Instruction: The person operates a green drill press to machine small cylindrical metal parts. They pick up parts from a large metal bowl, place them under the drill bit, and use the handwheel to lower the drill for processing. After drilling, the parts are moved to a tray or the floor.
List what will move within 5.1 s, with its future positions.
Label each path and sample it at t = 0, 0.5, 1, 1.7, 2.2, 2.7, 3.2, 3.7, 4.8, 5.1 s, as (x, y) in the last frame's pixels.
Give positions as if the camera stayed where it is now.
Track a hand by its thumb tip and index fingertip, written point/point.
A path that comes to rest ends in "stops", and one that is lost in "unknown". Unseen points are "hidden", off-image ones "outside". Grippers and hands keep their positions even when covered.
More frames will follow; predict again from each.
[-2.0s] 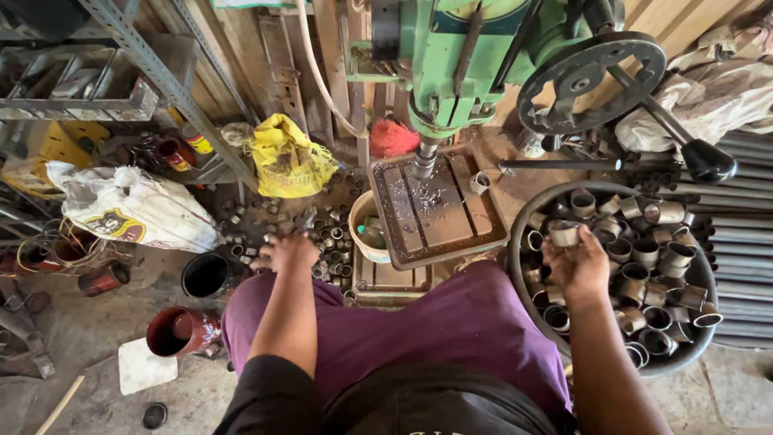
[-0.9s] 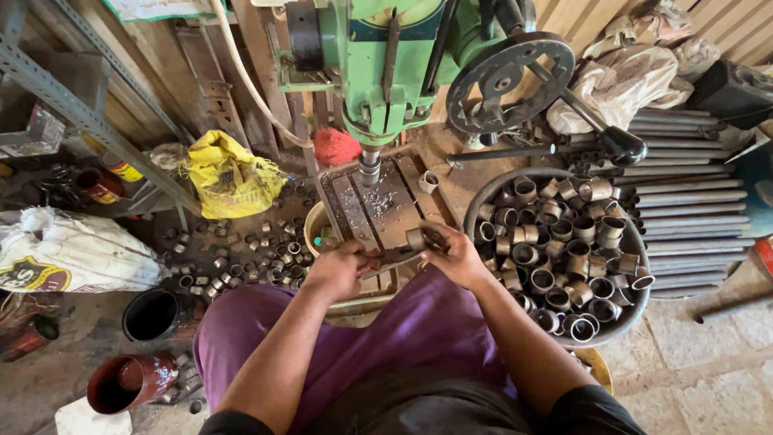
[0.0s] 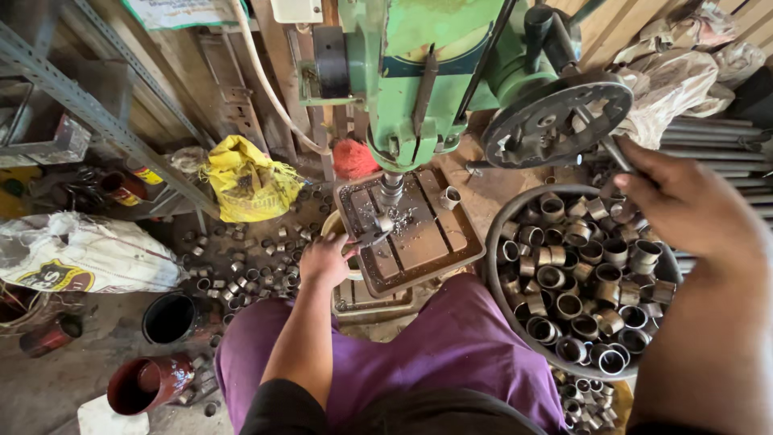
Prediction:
right hand: (628, 187)/(622, 146) (578, 188)/(577, 173) (558, 179)/(559, 176) (550, 174)/(555, 168) (547, 171)/(550, 167) (551, 145)/(544, 145) outside (649, 126)/(620, 115) (557, 168)/(559, 167) (540, 161)/(541, 156)

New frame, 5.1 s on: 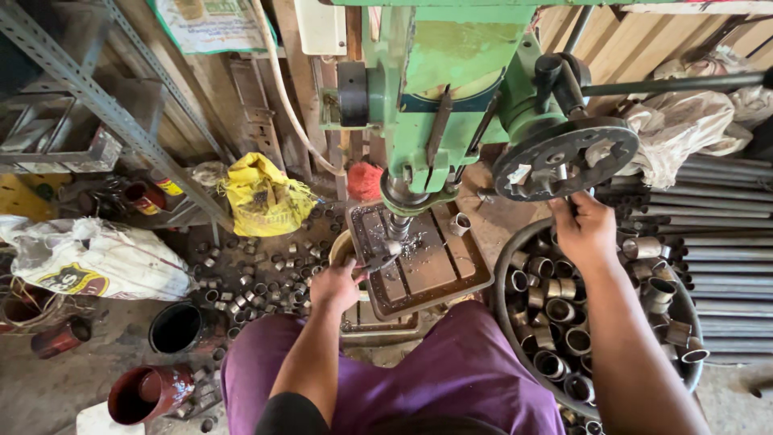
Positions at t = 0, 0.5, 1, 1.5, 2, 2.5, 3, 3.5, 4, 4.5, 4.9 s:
black drill press handwheel with feed handles: (565, 158) (584, 165) (578, 159) (578, 159) (578, 159) (578, 159) (578, 159) (578, 159) (552, 157) (561, 160) (562, 159)
metal pliers with red handles: (376, 263) (372, 262) (353, 255) (275, 279) (358, 279) (434, 300) (437, 308) (388, 270) (372, 260) stops
short steel pipe sleeve: (393, 247) (392, 246) (372, 235) hidden hidden hidden hidden hidden hidden hidden hidden
short steel pipe sleeve: hidden hidden hidden hidden (540, 296) (481, 309) (472, 300) (409, 256) (391, 244) stops
left hand: (360, 274)/(354, 265) (361, 278)/(354, 262) (333, 276)/(328, 258) (287, 294)/(260, 283) (357, 298)/(364, 292) (415, 317)/(420, 305) (410, 316)/(414, 312) (377, 281)/(368, 263) (364, 271)/(353, 262) stops
right hand: (553, 199)/(554, 194) (633, 240)/(722, 199) (644, 270)/(658, 255) (553, 327)/(557, 331) (540, 302)/(542, 279) (481, 313)/(471, 290) (467, 309)/(465, 289) (570, 255)/(556, 251) (705, 204)/(673, 190) (572, 222)/(572, 206) (565, 211)/(577, 230)

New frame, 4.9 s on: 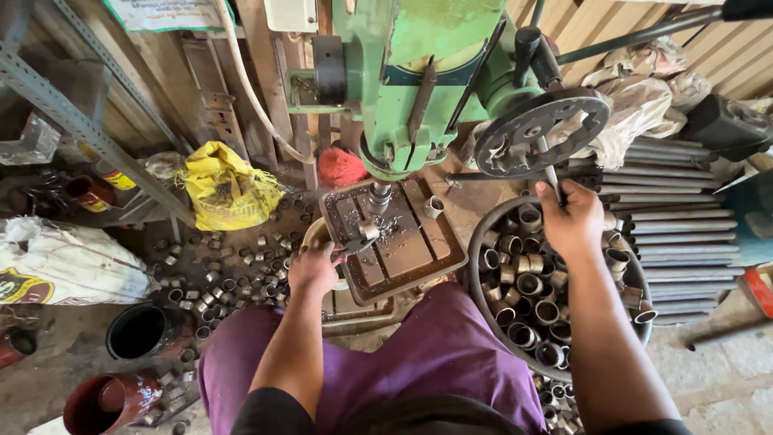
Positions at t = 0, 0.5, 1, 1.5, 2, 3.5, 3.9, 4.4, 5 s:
right hand: (539, 185)/(550, 203) (537, 180)/(548, 200) (533, 177)/(544, 195) (532, 176)/(543, 195) (529, 179)/(536, 193) (602, 137)/(581, 105) (592, 139)/(574, 119) (590, 140)/(581, 129) (548, 180)/(554, 164)

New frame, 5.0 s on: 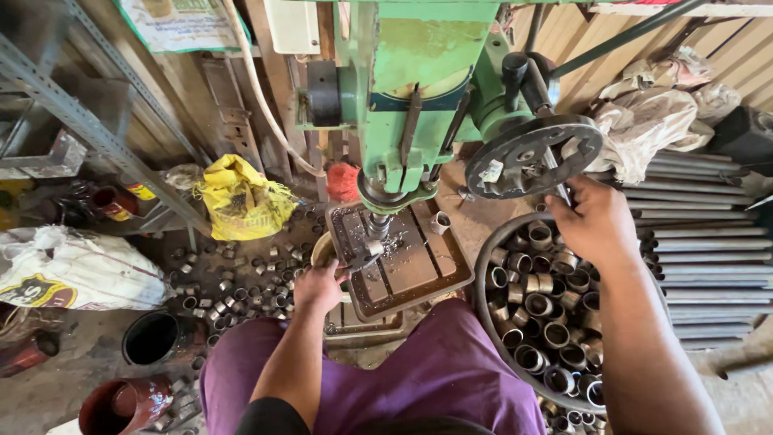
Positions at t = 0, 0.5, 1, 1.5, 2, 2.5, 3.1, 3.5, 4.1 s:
metal pliers with red handles: (358, 262) (359, 263) (361, 263) (356, 264) (248, 298) (339, 276) (399, 294) (403, 300) (417, 318)
short steel pipe sleeve: hidden hidden hidden hidden hidden hidden (482, 291) (446, 297) (453, 309)
left hand: (345, 275)/(336, 267) (343, 278)/(336, 274) (353, 278)/(336, 269) (338, 287)/(332, 262) (289, 284)/(245, 278) (314, 302)/(320, 298) (377, 305)/(379, 298) (368, 329)/(384, 317) (398, 346)/(403, 337)
right hand: (551, 199)/(557, 182) (531, 196)/(537, 191) (631, 190)/(698, 159) (628, 233)/(732, 211) (550, 308)/(560, 293) (547, 288)/(554, 287) (489, 276)/(478, 271) (449, 289)/(444, 284) (455, 302)/(450, 291)

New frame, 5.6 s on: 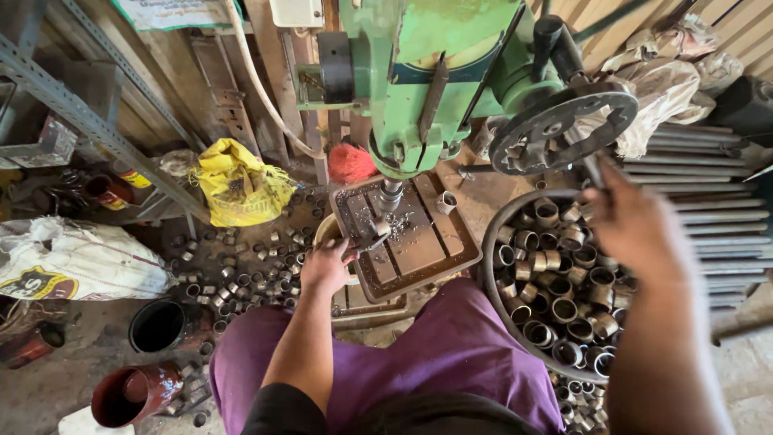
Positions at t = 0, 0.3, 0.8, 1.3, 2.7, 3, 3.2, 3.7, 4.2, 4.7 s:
black drill press handwheel with feed handles: (563, 129) (560, 127) (556, 126) (549, 120) (547, 123) (556, 129) (564, 130) (557, 127) (550, 125) (549, 127)
right hand: (599, 194)/(607, 162) (573, 188)/(578, 180) (554, 184)/(555, 186) (552, 178)/(551, 176) (541, 143)/(528, 147) (598, 12)/(556, 16) (574, 21)/(558, 4) (593, 157)/(595, 138) (568, 175)/(566, 171) (552, 172)/(550, 167)

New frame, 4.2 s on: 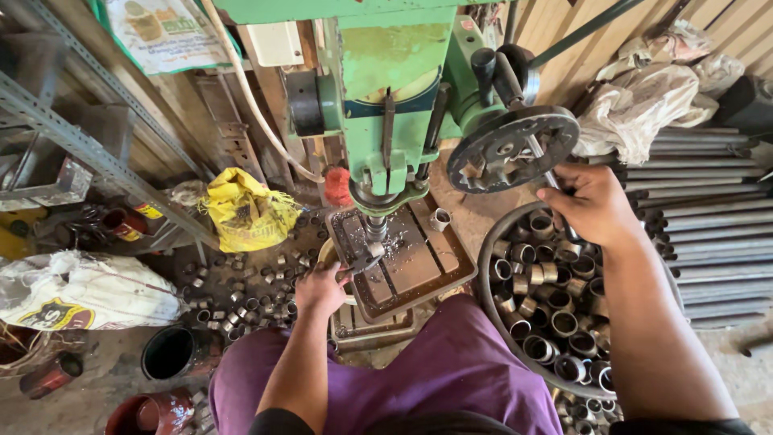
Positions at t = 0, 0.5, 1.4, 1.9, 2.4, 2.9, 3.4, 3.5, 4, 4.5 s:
metal pliers with red handles: (359, 263) (361, 265) (348, 265) (269, 300) (353, 288) (408, 290) (410, 293) (411, 295) (408, 291) (353, 271)
short steel pipe sleeve: hidden hidden hidden hidden (521, 261) (449, 271) (442, 265) (437, 268) (433, 273) (369, 254)
left hand: (349, 276)/(341, 269) (347, 277)/(341, 270) (332, 286)/(324, 271) (283, 307)/(259, 289) (333, 304)/(346, 295) (384, 303)/(381, 292) (395, 336)/(402, 322) (396, 335)/(405, 318) (392, 327)/(388, 319) (347, 282)/(332, 277)
right hand: (540, 195)/(539, 192) (526, 193)/(525, 188) (602, 221)/(736, 172) (550, 263)/(563, 257) (537, 255)/(526, 254) (464, 255)/(451, 270) (452, 269)/(427, 261) (444, 272)/(417, 267) (416, 297)/(407, 277) (551, 229)/(517, 220)

